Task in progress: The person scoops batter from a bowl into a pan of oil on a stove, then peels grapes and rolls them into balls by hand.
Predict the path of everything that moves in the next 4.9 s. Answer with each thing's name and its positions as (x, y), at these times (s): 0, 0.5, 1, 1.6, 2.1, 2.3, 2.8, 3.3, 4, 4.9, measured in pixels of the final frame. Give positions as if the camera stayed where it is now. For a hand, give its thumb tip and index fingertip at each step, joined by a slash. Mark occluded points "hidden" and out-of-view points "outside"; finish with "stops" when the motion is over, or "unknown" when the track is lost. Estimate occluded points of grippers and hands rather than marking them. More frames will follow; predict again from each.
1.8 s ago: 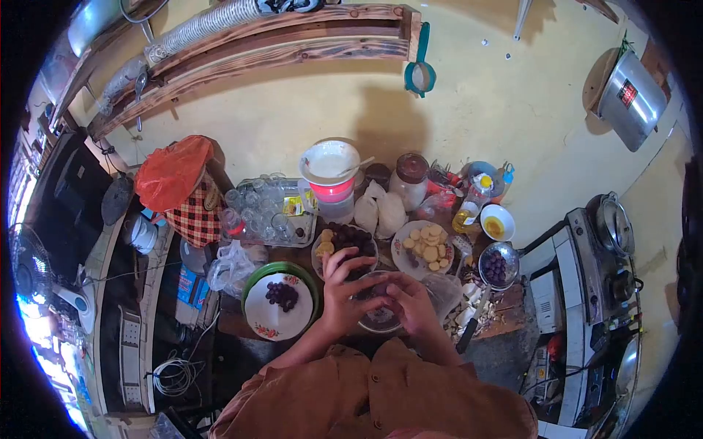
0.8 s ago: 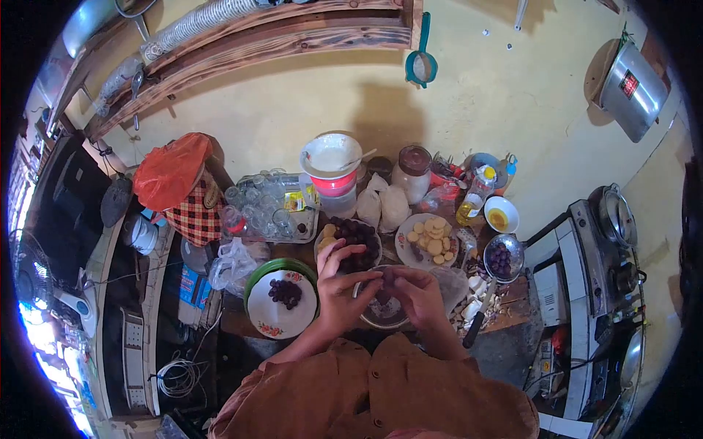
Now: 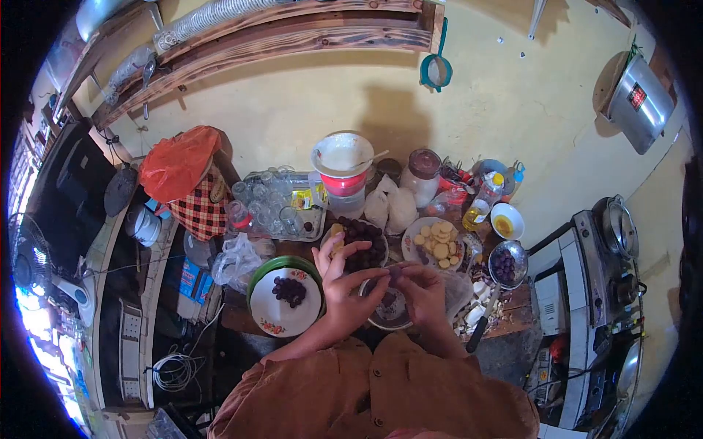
left hand: (381, 280)/(383, 272) (382, 280)/(382, 275) (379, 278)/(380, 274) (383, 282)/(385, 272) (384, 286)/(388, 273) (384, 288)/(387, 277) (381, 288)/(383, 279) (386, 288)/(387, 279) (387, 280)/(387, 272) (354, 247)/(380, 242)

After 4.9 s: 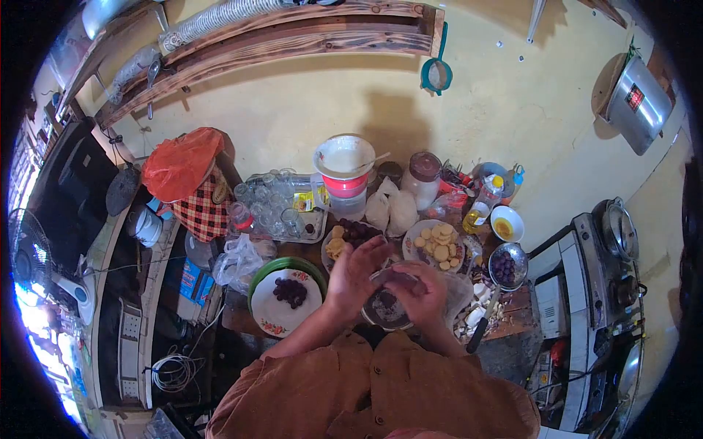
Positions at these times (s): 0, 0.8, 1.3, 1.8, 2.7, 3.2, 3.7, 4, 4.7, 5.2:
small piece of purple dough: (384, 277) hidden hidden (399, 290) hidden hidden (375, 287) (379, 286) (390, 290) (391, 290)
left hand: (355, 246)/(381, 241) (346, 254)/(392, 244) (355, 269)/(387, 231) unknown
right hand: (389, 284)/(394, 268) (358, 305)/(384, 236) (368, 284)/(394, 238) (394, 273)/(426, 237) (376, 305)/(421, 250) (374, 314)/(389, 254) (408, 275)/(419, 244) (388, 295)/(385, 280) (395, 296)/(396, 284) (394, 301)/(396, 287)

